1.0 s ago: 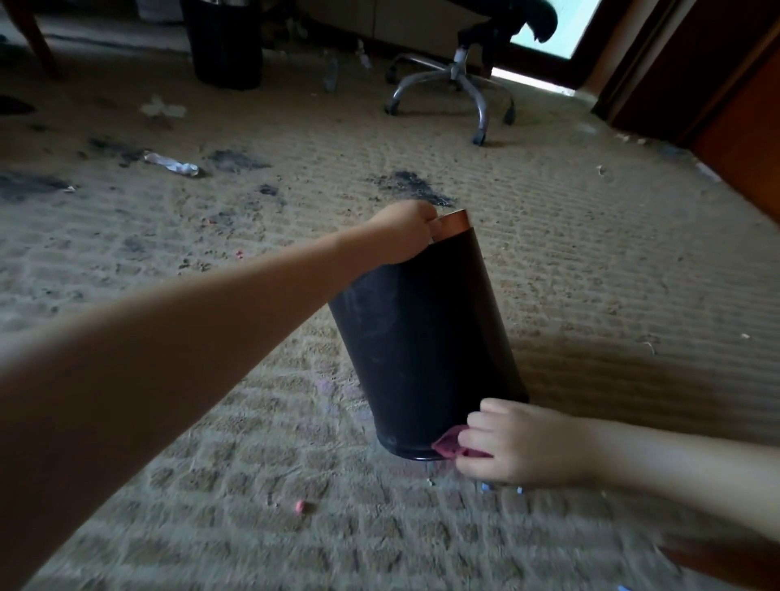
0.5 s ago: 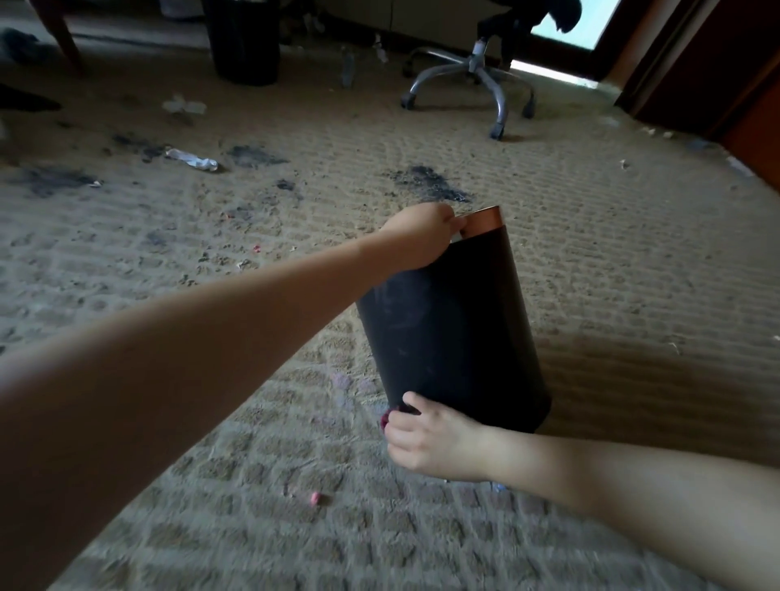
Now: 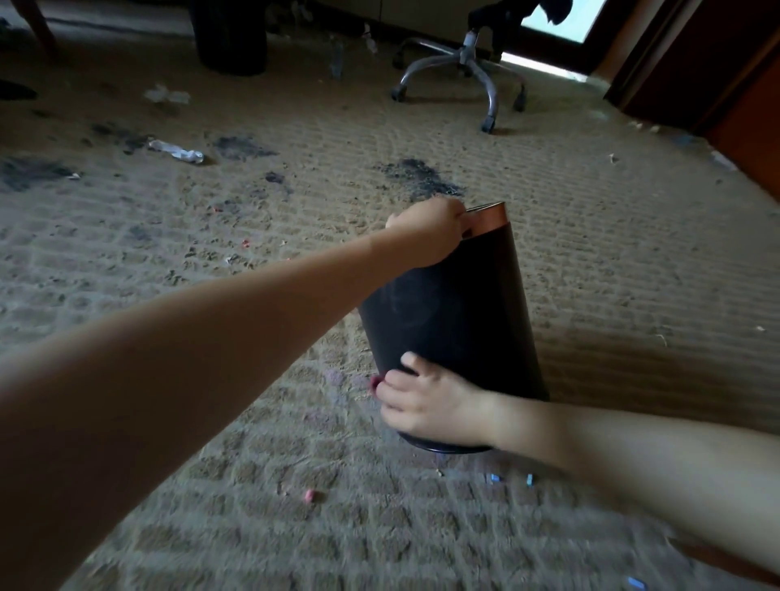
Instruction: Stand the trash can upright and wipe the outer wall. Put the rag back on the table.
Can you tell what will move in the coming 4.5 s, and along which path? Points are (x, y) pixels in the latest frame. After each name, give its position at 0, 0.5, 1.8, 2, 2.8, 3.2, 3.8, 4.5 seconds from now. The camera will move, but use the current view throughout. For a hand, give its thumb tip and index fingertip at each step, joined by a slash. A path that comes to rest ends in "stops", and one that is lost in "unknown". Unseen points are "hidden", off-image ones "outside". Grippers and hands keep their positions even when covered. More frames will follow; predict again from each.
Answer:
black trash can with metal rim: (453, 323) (454, 335) (493, 396) (493, 426) (511, 381) stops
maroon rag: (379, 386) (437, 348) (644, 248) (643, 214) (504, 167) outside hidden hidden
left hand: (468, 211)/(459, 231) (473, 164)/(465, 216) (557, 384)/(545, 380) (571, 379)/(557, 383) (519, 102)/(514, 129) outside unknown
right hand: (405, 395)/(407, 404) (432, 333)/(415, 319) (640, 190)/(702, 208) (672, 153)/(679, 158) (505, 136)/(519, 136) outside unknown

